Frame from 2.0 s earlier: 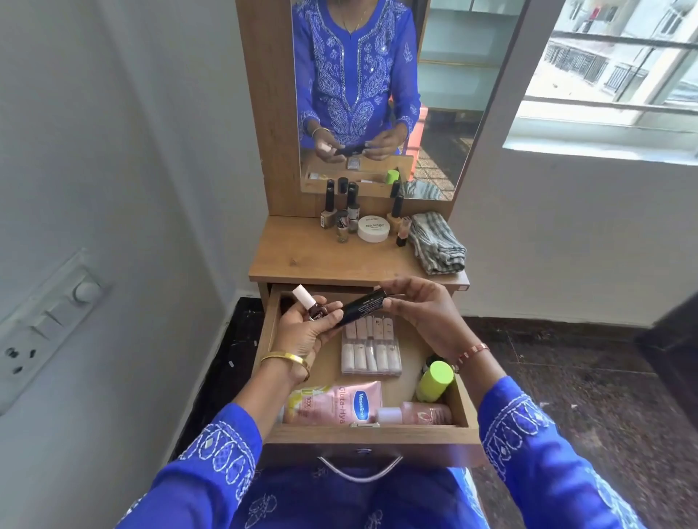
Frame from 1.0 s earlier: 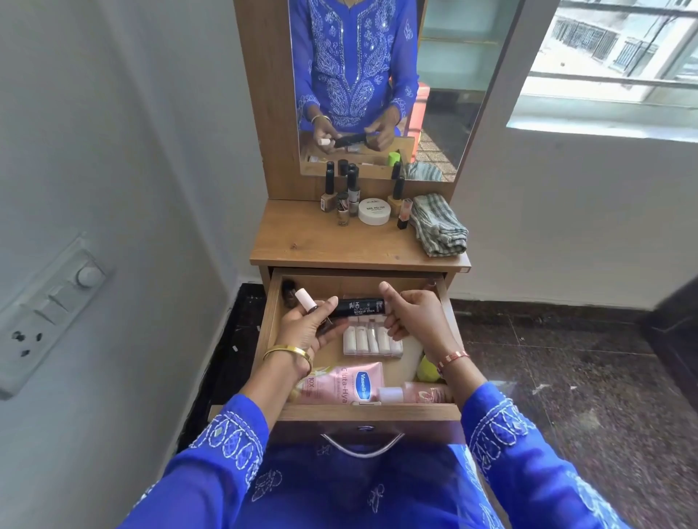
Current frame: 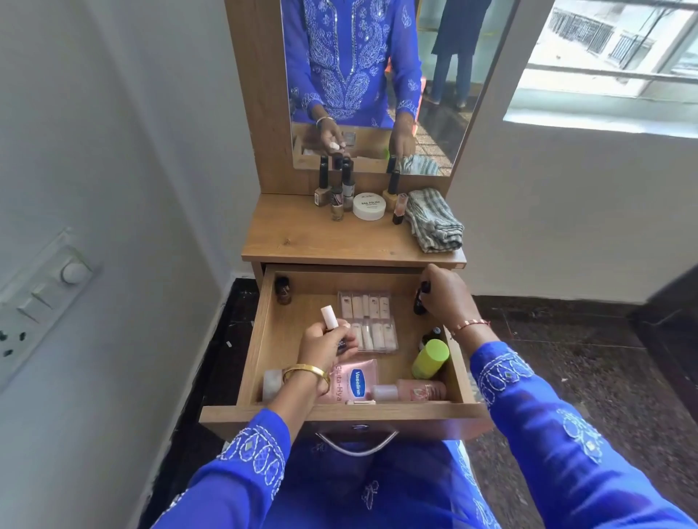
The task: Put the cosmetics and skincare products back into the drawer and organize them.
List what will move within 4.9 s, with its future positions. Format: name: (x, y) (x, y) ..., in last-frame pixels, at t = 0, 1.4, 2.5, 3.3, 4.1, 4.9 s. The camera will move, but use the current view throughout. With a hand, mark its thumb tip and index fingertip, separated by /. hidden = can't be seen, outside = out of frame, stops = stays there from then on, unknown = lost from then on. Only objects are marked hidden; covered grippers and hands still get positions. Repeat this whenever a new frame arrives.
dark nail polish with white cap: (334, 326) (342, 318) (294, 291) stops
silvery pink nail polish with black cap: (348, 189) (348, 189) (348, 189) (348, 189) (343, 194) (316, 206)
left hand: (350, 326)/(350, 324) (348, 326)/(338, 319) (263, 297)/(265, 296) (279, 288)/(284, 290) (314, 213)/(320, 212) (329, 211)/(327, 209)
right hand: (432, 292)/(427, 282) (350, 303)/(354, 300) (304, 288)/(293, 277) (311, 275)/(302, 269) (347, 196)/(341, 184) (357, 194)/(343, 174)

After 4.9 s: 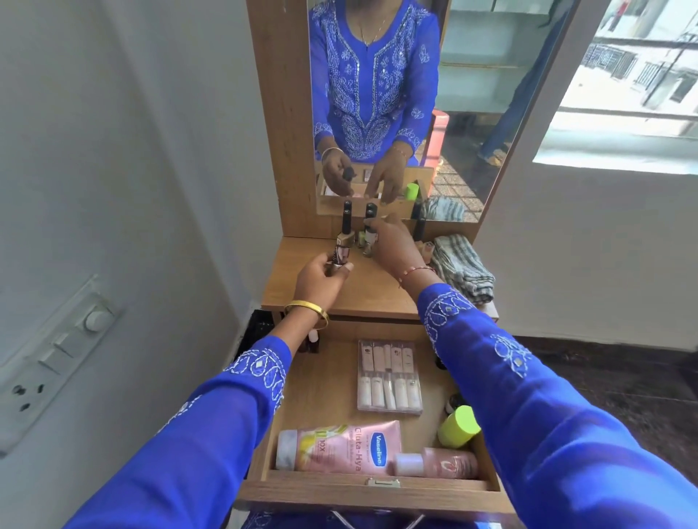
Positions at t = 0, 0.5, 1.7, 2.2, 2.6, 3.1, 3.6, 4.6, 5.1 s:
silvery pink nail polish with black cap: (339, 256) (338, 265) (299, 339) (305, 337) (322, 343) (353, 337) (341, 336) stops
small glitter nail polish: (368, 247) (369, 248) (340, 338) (326, 338) stops
left hand: (353, 263)/(350, 261) (350, 270)/(345, 267) (305, 349)/(288, 331) (306, 350)/(291, 331) (318, 356)/(312, 333) (316, 360)/(312, 336) (296, 352)/(302, 342) (301, 353)/(307, 344) (317, 294)/(324, 288)
right hand: (381, 242)/(367, 221) (379, 237)/(376, 228) (343, 339)/(339, 327) (327, 340)/(326, 329) (335, 333)/(329, 330) (349, 344)/(348, 330) (342, 341)/(336, 327) (351, 346)/(344, 332) (358, 290)/(352, 284)

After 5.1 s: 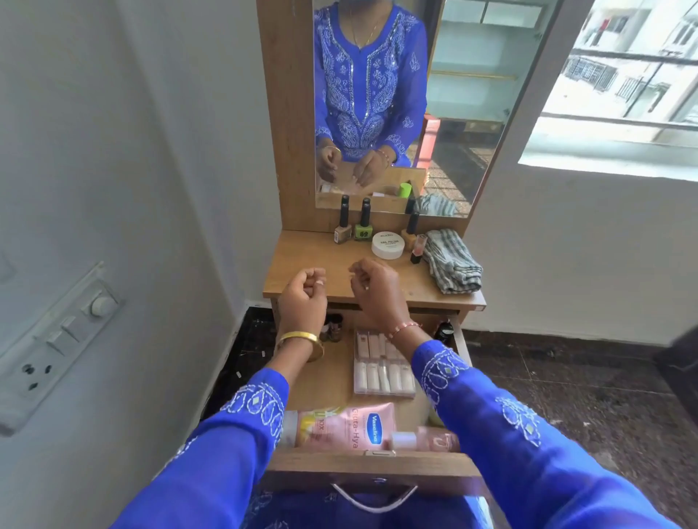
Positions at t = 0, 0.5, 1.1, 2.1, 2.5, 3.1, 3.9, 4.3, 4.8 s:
green nail polish with black cap: (363, 226) (363, 224) (354, 223) (327, 243) (316, 258) (284, 333) (278, 334) (302, 340) (321, 342)
beige nail polish with black cap: (342, 227) (342, 227) (342, 227) (346, 231) (338, 250) (320, 338) (298, 343) hidden hidden
left hand: (317, 280)/(324, 274) (332, 226)/(338, 222) (340, 227)/(343, 219) (329, 231)/(327, 228) (317, 248)/(312, 241) (279, 327)/(275, 323) (275, 335)/(269, 329) (299, 340)/(299, 334) (287, 338)/(296, 330)
right hand: (356, 276)/(351, 271) (380, 216)/(369, 198) (369, 207)/(367, 203) (348, 217)/(351, 209) (344, 242)/(348, 236) (329, 326)/(328, 315) (307, 328)/(296, 323) (307, 336)/(301, 320) (327, 330)/(321, 320)

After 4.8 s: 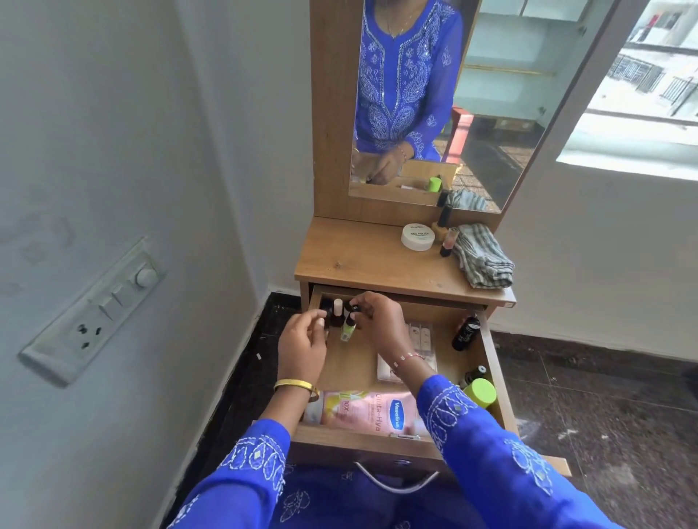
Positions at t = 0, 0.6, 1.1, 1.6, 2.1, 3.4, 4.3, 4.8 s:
green nail polish with black cap: (348, 327) (335, 331) (333, 332) hidden hidden hidden (335, 332) (335, 332)
round white jar: (418, 237) (418, 237) (418, 237) (418, 237) (418, 235) (361, 333) (330, 368) (327, 375)
left hand: (317, 320)/(325, 313) (310, 320)/(320, 313) (312, 320)/(322, 313) (344, 279)/(354, 274) (374, 262)/(384, 259) (349, 330)/(354, 329) (296, 334)/(300, 328) (298, 335)/(302, 327)
right hand: (354, 316)/(350, 306) (341, 319)/(333, 310) (340, 321)/(335, 304) (395, 258)/(392, 249) (395, 262)/(407, 236) (366, 337)/(372, 315) (335, 372)/(349, 364) (346, 372)/(342, 367)

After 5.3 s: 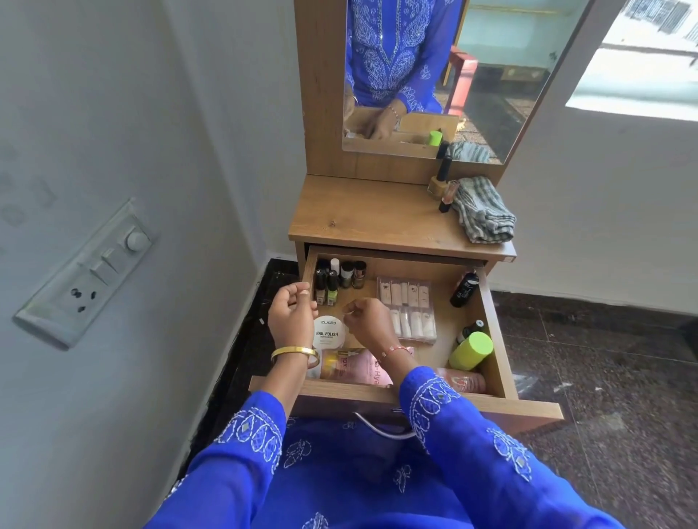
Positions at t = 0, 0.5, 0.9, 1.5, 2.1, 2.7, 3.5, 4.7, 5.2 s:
peach lipstick with black base: (448, 197) (448, 197) (449, 197) (400, 207) (395, 195) (362, 223) (312, 269) (380, 290) (453, 275)
amber nail polish with black cap: (438, 182) (438, 182) (438, 182) (438, 182) (438, 180) (400, 206) (350, 290) hidden (350, 286)
left hand: (302, 291)/(307, 286) (358, 246)/(368, 245) (395, 207)/(407, 206) (398, 212)/(393, 204) (389, 203)/(395, 202) (358, 228)/(362, 223) (306, 277)/(309, 271) (381, 300)/(380, 283) (378, 301)/(386, 297)
right hand: (349, 316)/(345, 317) (401, 238)/(395, 235) (455, 194)/(453, 176) (412, 194)/(414, 196) (444, 176)/(442, 168) (418, 192)/(416, 187) (357, 278)/(351, 272) (386, 276)/(388, 278) (451, 267)/(446, 259)

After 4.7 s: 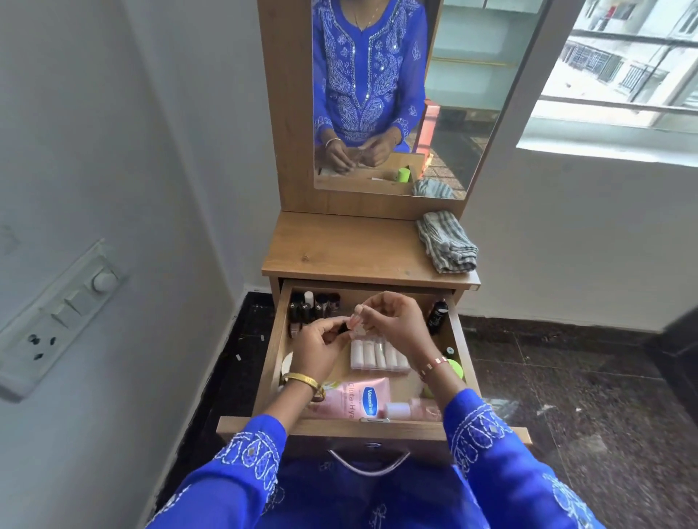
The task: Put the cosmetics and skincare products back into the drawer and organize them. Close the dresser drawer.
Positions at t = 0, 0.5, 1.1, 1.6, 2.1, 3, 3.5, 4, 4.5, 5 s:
peach lipstick with black base: (350, 324) (423, 306) (425, 316) (425, 317) (429, 324) (443, 351) stops
wooden dresser drawer: (369, 369) (369, 369) (369, 369) (369, 369) (369, 369) (369, 369) (372, 371) (371, 350) stops
left hand: (354, 333)/(353, 316) (351, 334)/(360, 330) (348, 334)/(357, 329) (348, 335)/(355, 329) (348, 335)/(357, 331) (342, 337)/(353, 336) (370, 426)/(368, 422) (370, 388)/(369, 390) (339, 356)/(344, 358) (306, 403)/(321, 412)
right hand: (358, 309)/(360, 312) (421, 298)/(416, 290) (429, 309)/(424, 309) (433, 312)/(427, 308) (420, 298)/(418, 298) (379, 410)/(384, 410) (370, 437)/(379, 423) (367, 399)/(377, 388) (400, 371)/(404, 389) (430, 401)/(418, 402)

